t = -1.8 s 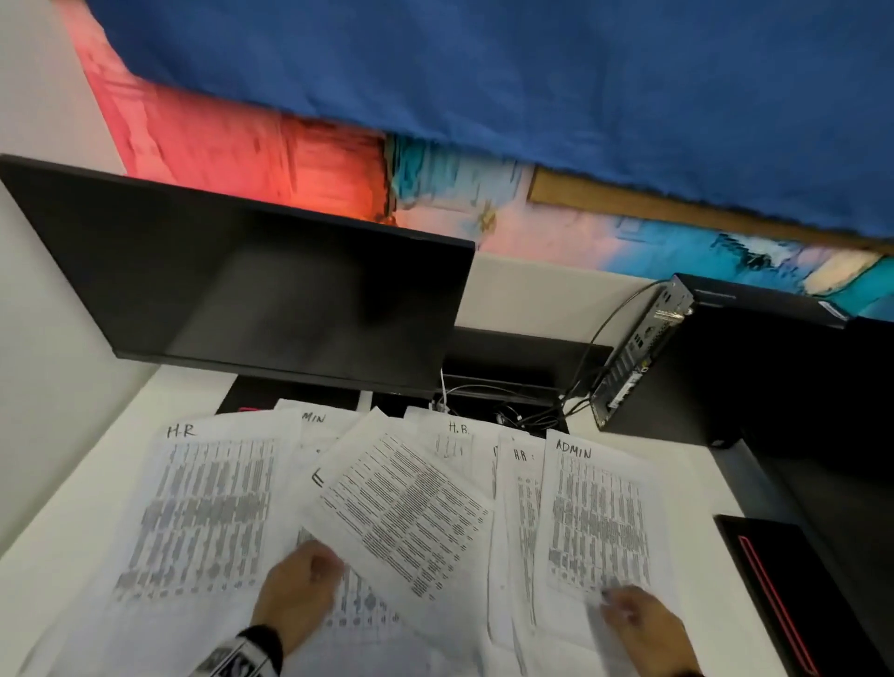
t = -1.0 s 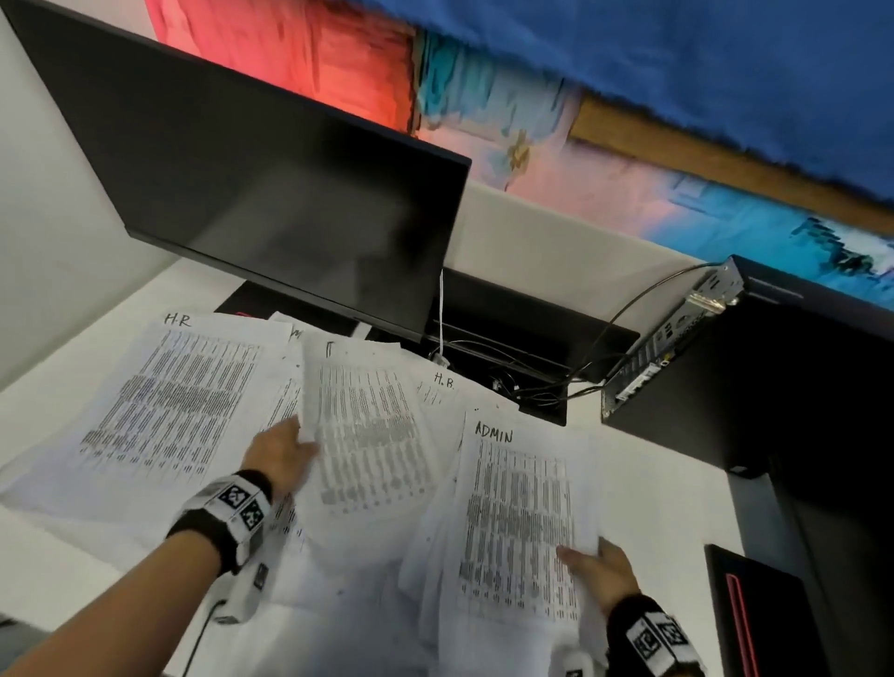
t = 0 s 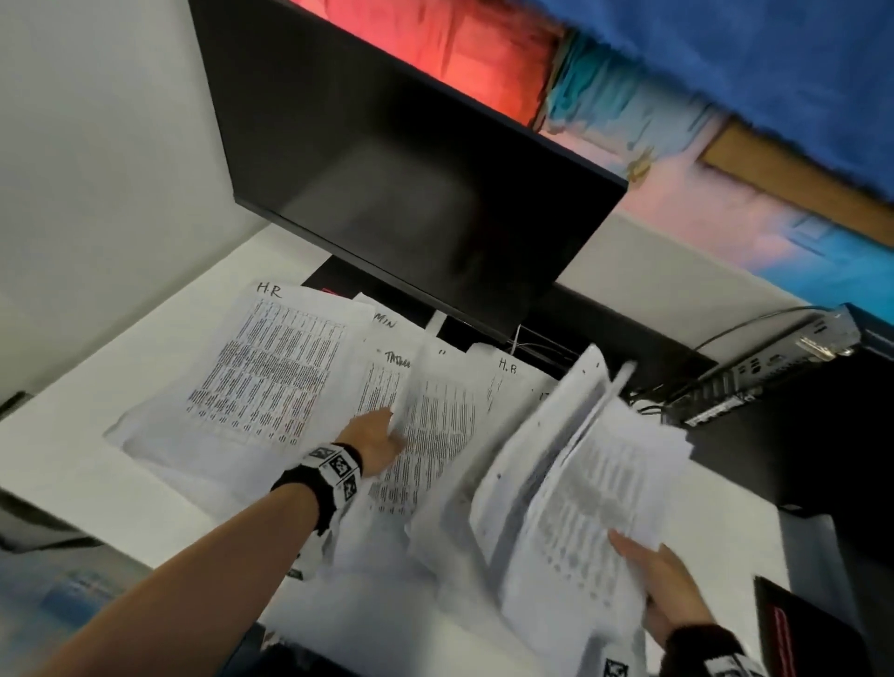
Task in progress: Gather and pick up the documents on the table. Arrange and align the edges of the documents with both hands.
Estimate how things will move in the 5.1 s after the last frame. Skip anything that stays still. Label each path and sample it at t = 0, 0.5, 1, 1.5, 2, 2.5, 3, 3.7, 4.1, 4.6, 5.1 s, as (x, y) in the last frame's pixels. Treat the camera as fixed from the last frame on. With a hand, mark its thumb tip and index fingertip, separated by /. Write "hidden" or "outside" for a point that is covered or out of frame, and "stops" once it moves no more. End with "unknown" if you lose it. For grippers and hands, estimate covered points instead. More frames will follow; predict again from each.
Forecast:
stack of printed white documents: (426, 461) (446, 456) (407, 447) (413, 442) (417, 448) (431, 467) (422, 458) (442, 416) (488, 290) (480, 321) (464, 315)
left hand: (407, 433)/(394, 421) (390, 435)/(385, 423) (379, 406)/(335, 390) (417, 451)/(416, 402) (265, 379)/(198, 361) (359, 420)/(336, 389) (345, 423)/(324, 392) (412, 426)/(419, 382) (420, 304)/(415, 252) (413, 275)/(413, 264) (305, 239)/(343, 248)
right hand: (603, 533)/(612, 532) (651, 530)/(644, 512) (547, 500)/(560, 509) (512, 479)/(541, 483) (539, 496)/(545, 496) (487, 496)/(490, 486) (485, 490)/(483, 488) (485, 451)/(496, 431) (508, 363)/(543, 324) (496, 370)/(562, 357) (551, 381)/(542, 373)

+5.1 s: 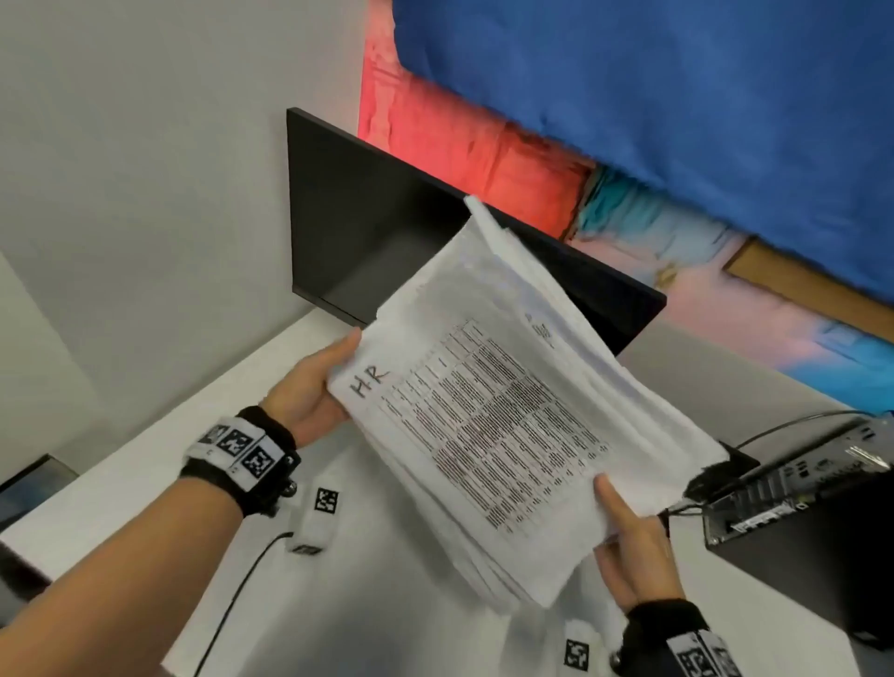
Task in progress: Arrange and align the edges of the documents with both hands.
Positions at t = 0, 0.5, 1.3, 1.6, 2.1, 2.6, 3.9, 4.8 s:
stack of printed white documents: (510, 412) (522, 403) (487, 451) (485, 459) (461, 409) (482, 454) (470, 448) (486, 449)
left hand: (375, 342)/(402, 346) (417, 388)/(407, 366) (416, 366)/(407, 318) (446, 332)/(455, 331) (392, 255)/(383, 230) (402, 365)/(390, 360) (401, 398)/(386, 371) (415, 404)/(407, 377)
right hand: (597, 482)/(584, 471) (609, 475)/(614, 456) (549, 522)/(557, 498) (543, 509)/(552, 492) (562, 516)/(564, 527) (558, 504)/(551, 494) (550, 505)/(557, 481) (554, 506)/(580, 494)

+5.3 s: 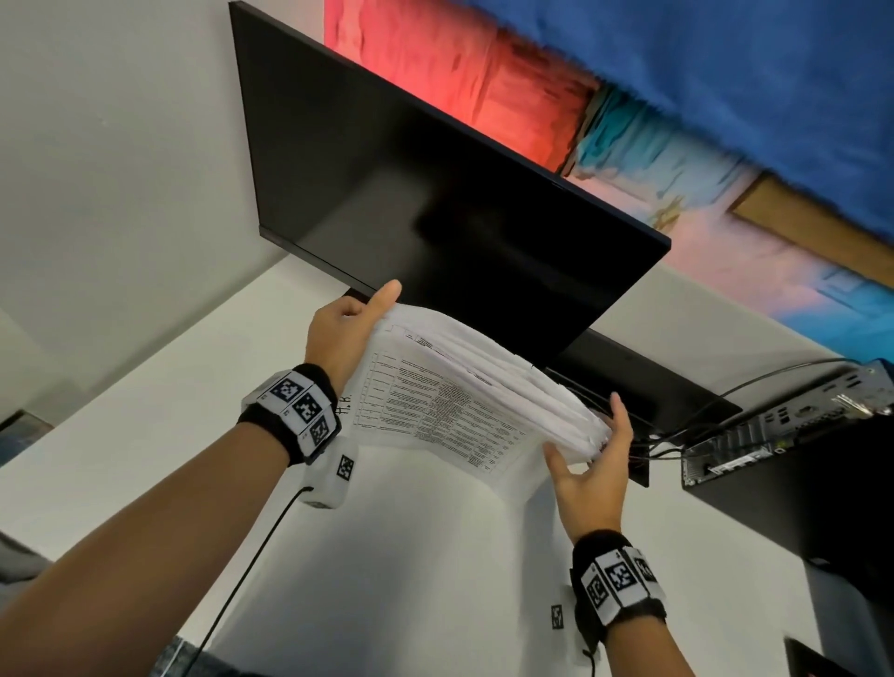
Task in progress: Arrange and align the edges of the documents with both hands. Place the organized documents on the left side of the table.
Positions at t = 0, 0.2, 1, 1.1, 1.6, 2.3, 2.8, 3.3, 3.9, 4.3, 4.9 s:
stack of printed white documents: (468, 398) (469, 400) (463, 397) (460, 398) (457, 392) (462, 394) (462, 390) (464, 408) (453, 397) (451, 387) (482, 381)
left hand: (393, 284)/(369, 327) (382, 299)/(372, 313) (376, 295)/(366, 327) (374, 295)/(362, 332) (376, 298)/(364, 330) (383, 307)/(377, 324) (401, 354)/(401, 337) (379, 349)/(385, 330) (370, 299)/(365, 324) (387, 354)/(358, 321) (494, 311)/(481, 303)
right hand: (545, 447)/(609, 397) (544, 444)/(597, 395) (550, 420)/(585, 407) (579, 401)/(573, 403) (596, 387)/(591, 405) (574, 385)/(611, 381) (495, 401)/(536, 350) (541, 439)/(562, 405) (533, 422)/(569, 397) (507, 446)/(549, 395) (530, 378)/(546, 333)

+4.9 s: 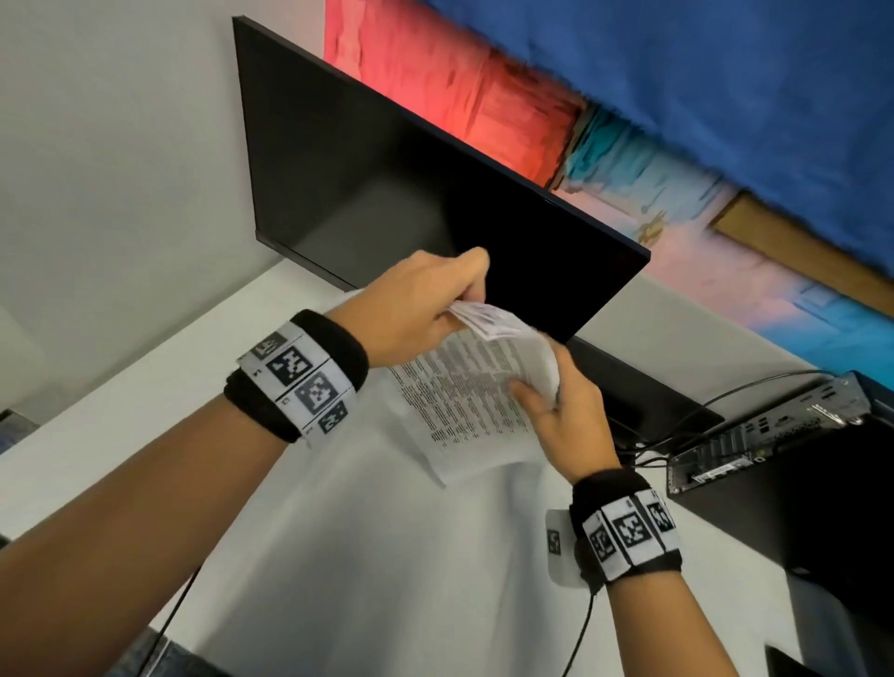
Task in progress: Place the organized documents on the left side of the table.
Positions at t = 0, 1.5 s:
stack of printed white documents: (468, 384) (224, 441)
left hand: (479, 316)/(467, 308) (172, 408)/(160, 398)
right hand: (515, 382)/(531, 339) (372, 458)/(376, 454)

